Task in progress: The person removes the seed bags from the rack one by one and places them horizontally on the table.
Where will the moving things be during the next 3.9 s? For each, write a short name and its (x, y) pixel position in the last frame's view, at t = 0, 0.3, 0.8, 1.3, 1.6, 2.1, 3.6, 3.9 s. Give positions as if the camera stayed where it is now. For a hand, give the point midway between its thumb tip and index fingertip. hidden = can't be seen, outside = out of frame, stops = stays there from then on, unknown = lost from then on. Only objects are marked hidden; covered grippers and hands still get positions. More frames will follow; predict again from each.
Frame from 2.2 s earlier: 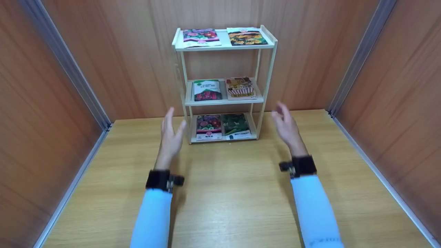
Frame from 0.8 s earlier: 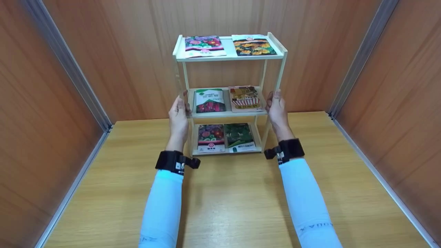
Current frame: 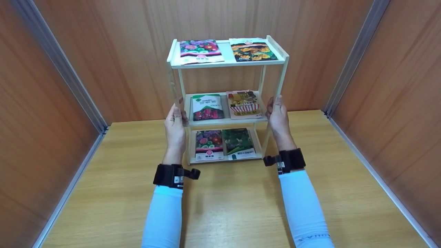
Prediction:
left hand: (177, 103) (176, 103) (175, 103) (175, 103) (175, 102) (179, 107) (191, 91) (196, 79)
right hand: (271, 101) (271, 102) (270, 102) (271, 103) (272, 102) (272, 103) (251, 84) (233, 74)

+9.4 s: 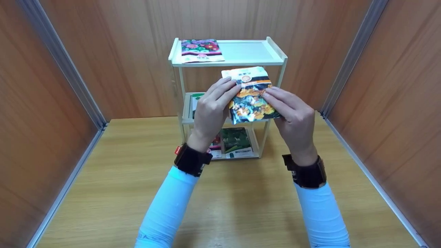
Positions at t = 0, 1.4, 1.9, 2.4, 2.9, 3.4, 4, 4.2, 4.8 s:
orange marigold seed bag: (250, 94) (225, 119) (228, 115) (227, 113) (227, 116) (228, 118) (228, 115) (227, 116) (228, 119)
left hand: (235, 90) (209, 114) (201, 110) (211, 118) (212, 122) (212, 124) (213, 126) stops
right hand: (262, 99) (239, 113) (242, 112) (242, 112) (239, 115) (239, 117) (239, 116) (238, 116) (245, 116)

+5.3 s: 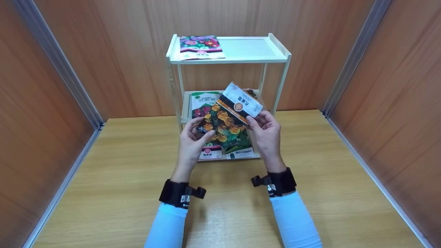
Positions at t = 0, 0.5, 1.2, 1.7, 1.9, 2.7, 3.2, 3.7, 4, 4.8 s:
orange marigold seed bag: (229, 114) (232, 107) (230, 117) (233, 109) (230, 109) (221, 114) (217, 108) (214, 110) (221, 116) (227, 124)
right hand: (248, 115) (250, 113) (249, 115) (250, 113) (247, 113) (245, 117) (241, 118) (240, 119) (241, 118) (237, 122)

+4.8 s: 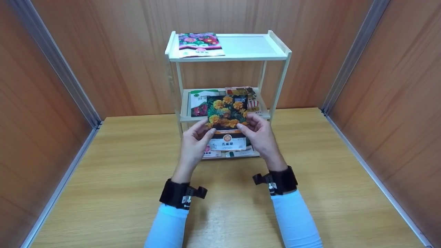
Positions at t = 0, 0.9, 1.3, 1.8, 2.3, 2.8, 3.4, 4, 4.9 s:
orange marigold seed bag: (227, 123) (293, 143) (305, 155) (296, 168) (295, 172) (295, 172) (295, 173) (296, 173) hidden
left hand: (208, 124) (273, 146) (287, 160) (282, 170) (282, 174) (283, 175) (282, 174) (266, 151) unknown
right hand: (237, 120) (300, 142) (314, 151) (306, 168) (305, 172) (306, 173) (307, 172) (294, 134) unknown

